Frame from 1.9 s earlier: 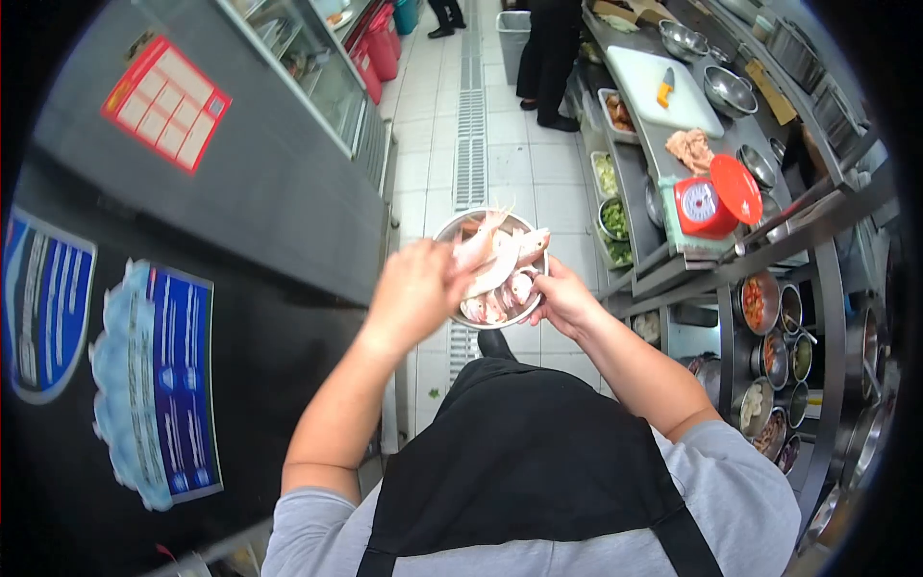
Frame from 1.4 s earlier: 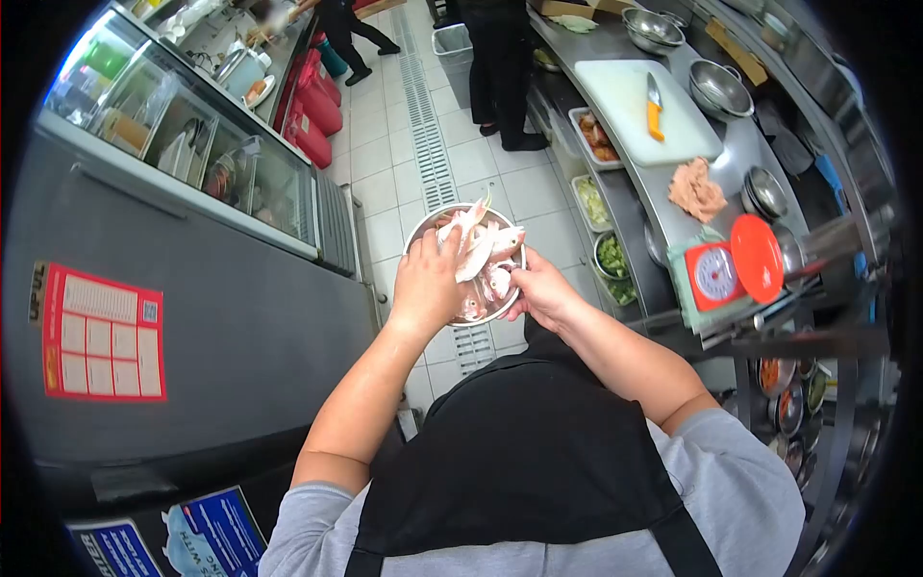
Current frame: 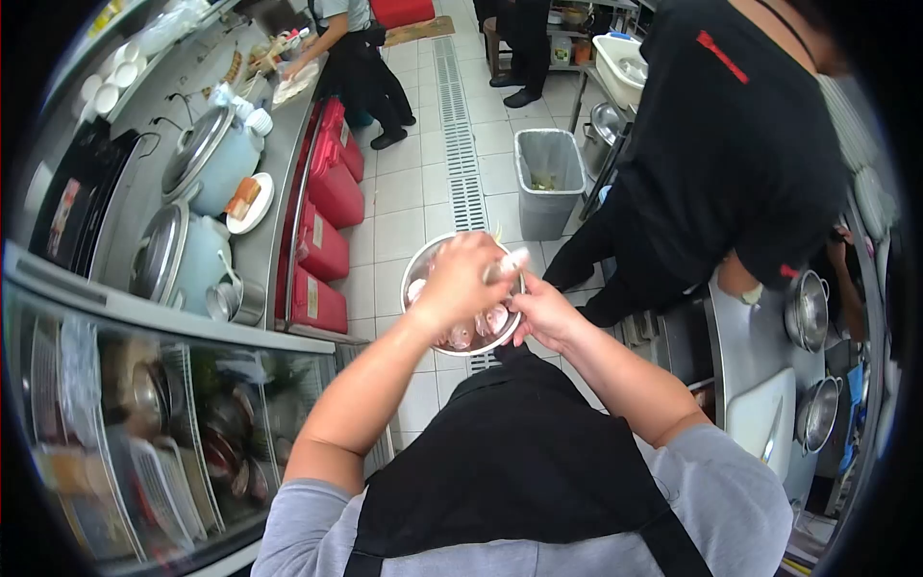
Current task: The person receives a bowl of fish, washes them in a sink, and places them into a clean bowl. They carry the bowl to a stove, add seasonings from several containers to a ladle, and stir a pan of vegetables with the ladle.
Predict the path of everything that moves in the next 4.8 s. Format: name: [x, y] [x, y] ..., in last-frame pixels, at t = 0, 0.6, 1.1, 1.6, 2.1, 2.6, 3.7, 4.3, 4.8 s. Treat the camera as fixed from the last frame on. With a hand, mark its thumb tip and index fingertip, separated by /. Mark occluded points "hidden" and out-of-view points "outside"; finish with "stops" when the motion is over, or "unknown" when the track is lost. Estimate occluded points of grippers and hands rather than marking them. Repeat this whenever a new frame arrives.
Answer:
steel bowl of fish: [461, 293] [426, 101] [442, 54] [498, 43] [549, 48] [583, 99] [556, 55] [516, 15] [557, 8]
left hand: [501, 278]/[502, 253] [424, 104]/[437, 95] [452, 48]/[458, 44] [488, 12]/[497, 4] [550, 55]/[561, 35] [593, 115]/[596, 99] [544, 42]/[557, 40] [520, 19]/[521, 16] [567, 11]/[568, 10]
right hand: [509, 298]/[497, 274] [459, 98]/[452, 94] [465, 58]/[464, 53] [512, 49]/[516, 47] [560, 56]/[569, 56] [588, 81]/[605, 90] [557, 62]/[569, 63] [522, 22]/[528, 21] [565, 13]/[570, 14]

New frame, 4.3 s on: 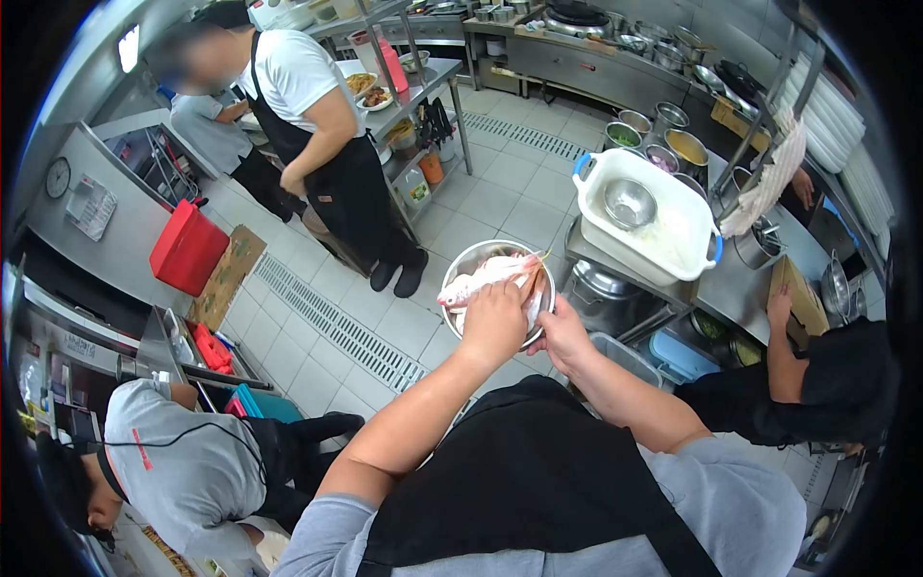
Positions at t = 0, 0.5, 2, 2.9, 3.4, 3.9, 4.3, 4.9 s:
steel bowl of fish: [498, 293] [485, 178] [525, 36] [439, 17] [390, 16] [366, 17] stops
left hand: [521, 304]/[512, 293] [510, 185]/[504, 180] [506, 34]/[502, 39] [431, 25]/[432, 28] [385, 26]/[385, 27] [361, 25]/[361, 26] [367, 22]/[367, 24] [389, 9]/[393, 13]
right hand: [537, 312]/[527, 290] [517, 195]/[511, 183] [542, 47]/[540, 47] [496, 21]/[497, 27] outside/[435, 1] [423, 9]/[424, 12] [427, 20]/[430, 24] [425, 10]/[425, 14]

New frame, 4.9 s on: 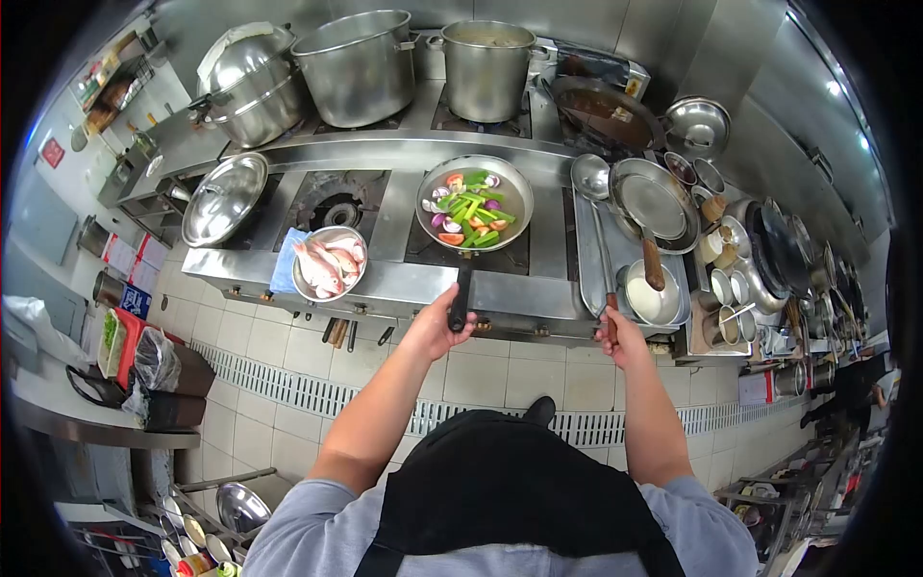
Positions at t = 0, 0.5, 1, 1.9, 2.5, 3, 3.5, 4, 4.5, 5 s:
long steel ladle with wooden handle: [600, 242] [601, 242] [597, 234] [539, 217] [537, 222] [541, 227] [537, 227] stops
left hand: [449, 278]/[468, 296] [459, 288]/[453, 294] [465, 287]/[465, 287] [400, 326]/[417, 335] unknown
right hand: [608, 306]/[603, 314] [606, 299]/[600, 301] [597, 298]/[597, 300] [574, 311]/[583, 295] [572, 317]/[580, 303] [569, 319]/[573, 318] [580, 339]/[579, 329] [569, 316]/[576, 313] [565, 317]/[571, 313] [566, 318]/[568, 314]

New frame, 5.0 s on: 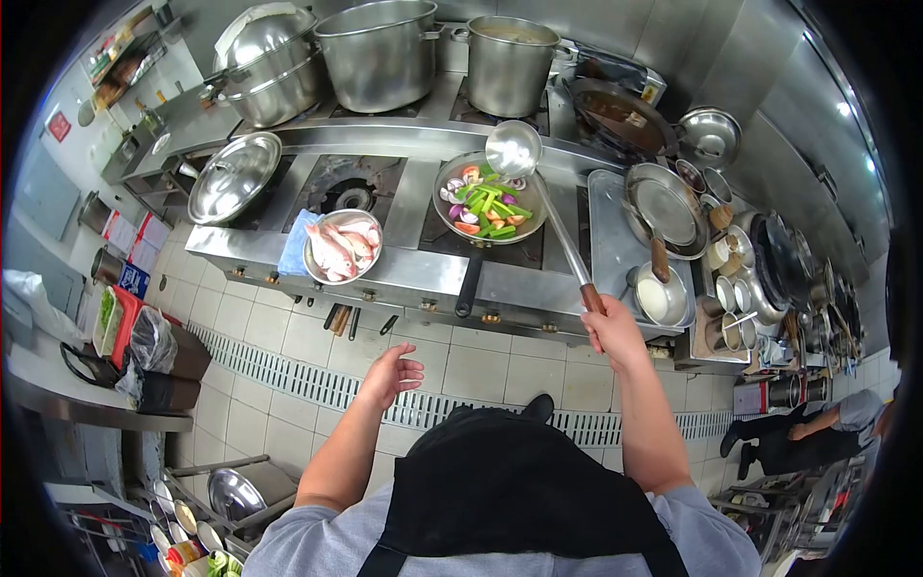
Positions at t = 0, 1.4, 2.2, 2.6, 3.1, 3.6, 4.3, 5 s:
long steel ladle with wooden handle: [552, 216] [396, 112] [725, 286] [740, 301] [752, 305] [762, 308] [764, 297] [765, 300]
small steel seasoning spoon: [738, 320] [738, 320] [728, 325] [767, 328] [750, 304] [771, 298] [764, 297] [759, 300]
left hand: [403, 340]/[413, 345] [405, 243]/[401, 239] [725, 302]/[725, 283] [740, 302]/[739, 287] [761, 313]/[759, 301] [766, 314]/[765, 306] [768, 303]/[767, 295] [770, 307]/[769, 299]
right hand: [583, 312]/[585, 308] [606, 386]/[595, 377] [743, 312]/[737, 316] [774, 336]/[766, 335] [760, 302]/[753, 302] [787, 298]/[780, 297] [778, 296]/[772, 295] [772, 297]/[766, 297]

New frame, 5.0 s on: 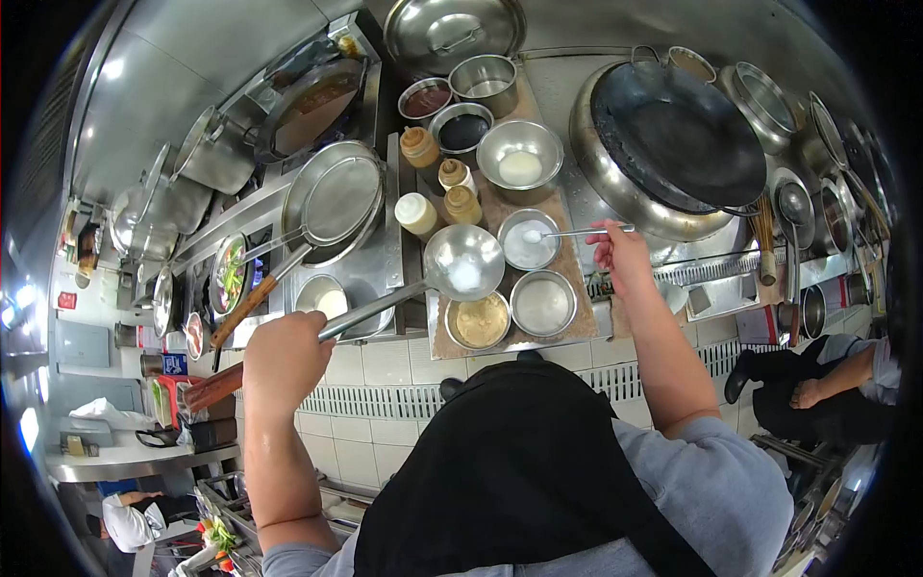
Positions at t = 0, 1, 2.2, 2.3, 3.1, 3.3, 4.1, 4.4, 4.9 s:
long steel ladle with wooden handle: [375, 307] [308, 377] [342, 412] [339, 414] [342, 413] [344, 404] [328, 388] [307, 400] [176, 398]
small steel seasoning spoon: [574, 234] [506, 293] [496, 311] [505, 304] [509, 305] [489, 295] [479, 259] [497, 310] [490, 309]
left hand: [327, 340]/[313, 330] [264, 432]/[251, 422] [302, 452]/[291, 442] [299, 452]/[287, 445] [303, 451]/[292, 444] [303, 444]/[295, 436] [302, 417]/[293, 412] [287, 434]/[282, 427] [179, 436]/[174, 427]
right hand: [608, 218]/[592, 223] [526, 267]/[521, 279] [510, 293]/[503, 301] [521, 284]/[513, 294] [526, 281]/[517, 292] [531, 261]/[516, 273] [517, 228]/[504, 237] [511, 279]/[507, 281] [318, 331]/[311, 315]

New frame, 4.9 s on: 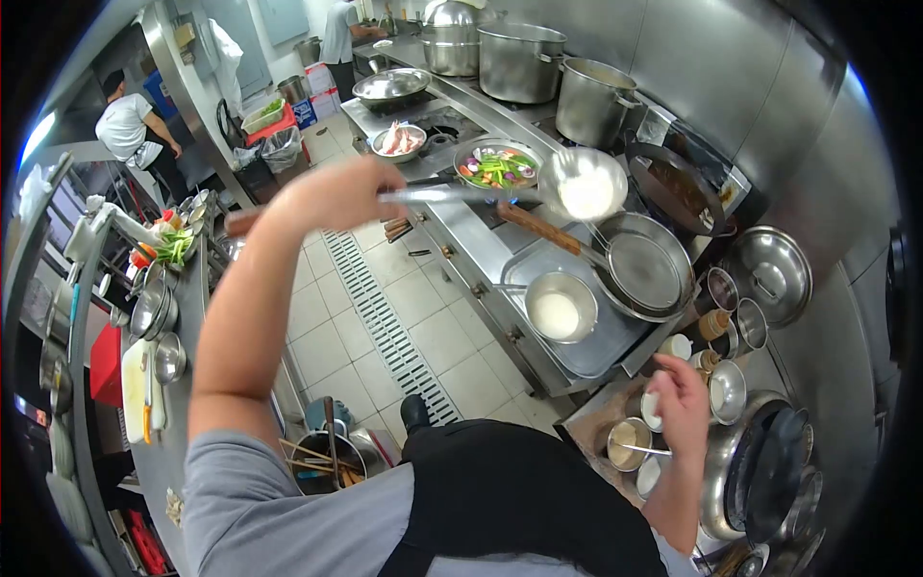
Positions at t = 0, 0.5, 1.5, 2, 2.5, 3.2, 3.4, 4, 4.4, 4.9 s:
long steel ladle with wooden handle: [461, 192] [474, 145] [488, 192] [436, 156] [476, 144] [447, 155] [451, 150] [456, 140] [430, 136] [434, 139]
left hand: [401, 208]/[398, 190] [475, 172]/[471, 180] [304, 308]/[305, 308] [303, 265]/[305, 267] [412, 178]/[418, 199] [436, 184]/[431, 187] stops
right hand: [658, 372]/[658, 354] [418, 204]/[428, 197] [463, 248]/[486, 232] [427, 174]/[427, 177] [445, 182]/[460, 184] [443, 173]/[441, 174] [440, 172]/[442, 175] [422, 177]/[438, 177] [400, 166]/[406, 170] [408, 165]/[411, 169]

